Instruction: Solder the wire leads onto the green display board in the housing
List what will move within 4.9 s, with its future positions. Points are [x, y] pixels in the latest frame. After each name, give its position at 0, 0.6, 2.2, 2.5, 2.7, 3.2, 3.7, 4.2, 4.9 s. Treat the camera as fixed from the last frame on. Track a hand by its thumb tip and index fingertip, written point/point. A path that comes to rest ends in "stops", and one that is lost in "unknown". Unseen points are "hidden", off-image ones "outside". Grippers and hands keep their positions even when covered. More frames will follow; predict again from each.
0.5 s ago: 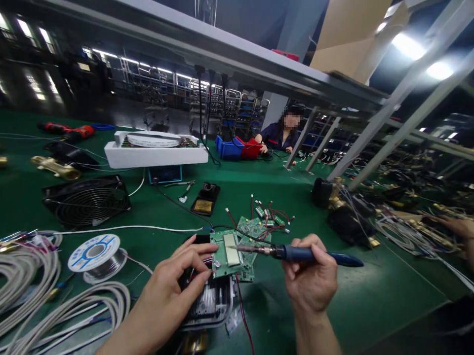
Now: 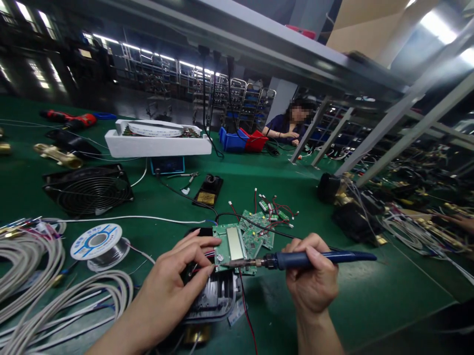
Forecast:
blue soldering iron: [298, 259] [294, 259] [230, 238] [238, 248] [241, 250] [290, 234] [295, 255] stops
right hand: [309, 245]/[301, 257] [304, 245]/[296, 257] [204, 258]/[222, 266] [220, 262]/[220, 264] [228, 263]/[223, 268] [297, 234]/[286, 225] [309, 241]/[300, 248] [304, 240]/[296, 249] [303, 242]/[294, 250]

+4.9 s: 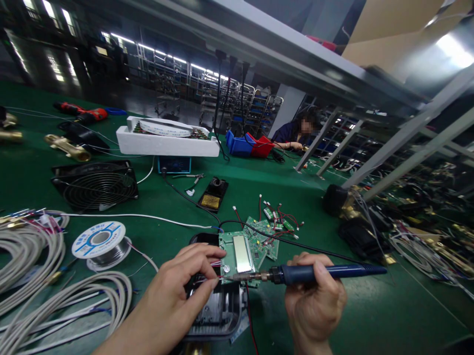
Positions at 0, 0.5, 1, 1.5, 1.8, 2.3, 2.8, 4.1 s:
blue soldering iron: [304, 273] [300, 247] [257, 255] [255, 259] [255, 259] [255, 256] stops
coiled grey cable with red and blue tags: [76, 316] [76, 316] [76, 316] [76, 316] [53, 341] outside outside outside
left hand: [209, 274]/[210, 290] [210, 272]/[211, 287] [211, 274]/[212, 288] [79, 327]/[88, 334] outside unknown
right hand: [317, 259]/[306, 267] [302, 251]/[299, 239] [237, 265]/[241, 242] [236, 262]/[239, 242] [235, 261]/[239, 242] [233, 262]/[238, 240] [235, 262]/[239, 242] [237, 263]/[239, 244]

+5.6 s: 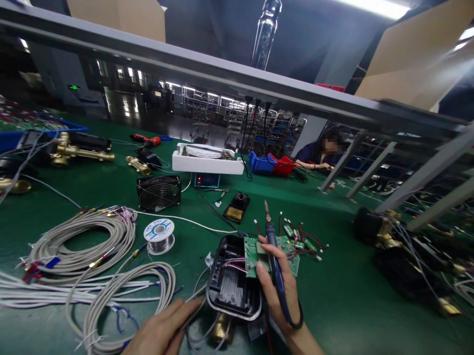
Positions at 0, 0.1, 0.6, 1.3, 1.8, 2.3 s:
left hand: [180, 327]/[209, 303] [186, 328]/[212, 289] [180, 330]/[212, 293] [200, 305]/[209, 295] [207, 307]/[222, 297] [211, 295]/[218, 299]

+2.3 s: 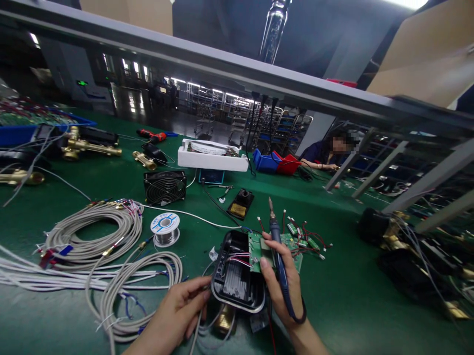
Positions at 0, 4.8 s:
right hand: [264, 258]/[264, 243] [265, 268]/[255, 260]

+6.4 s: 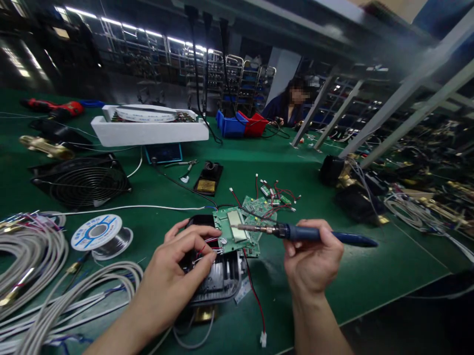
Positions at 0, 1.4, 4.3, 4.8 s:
blue soldering iron: [302, 234] [297, 239] hidden [299, 217]
right hand: [324, 225]/[305, 230] [313, 228]/[298, 236] unknown

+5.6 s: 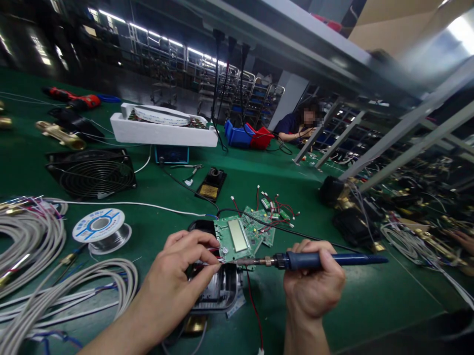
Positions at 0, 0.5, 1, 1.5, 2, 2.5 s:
blue soldering iron: [305, 260] [301, 259] [306, 257] [269, 194] [227, 171] [218, 174]
right hand: [322, 248]/[308, 256] [316, 246]/[303, 256] [321, 246]/[308, 254] [257, 190]/[252, 183] [215, 170]/[215, 169] [210, 184]/[210, 180]

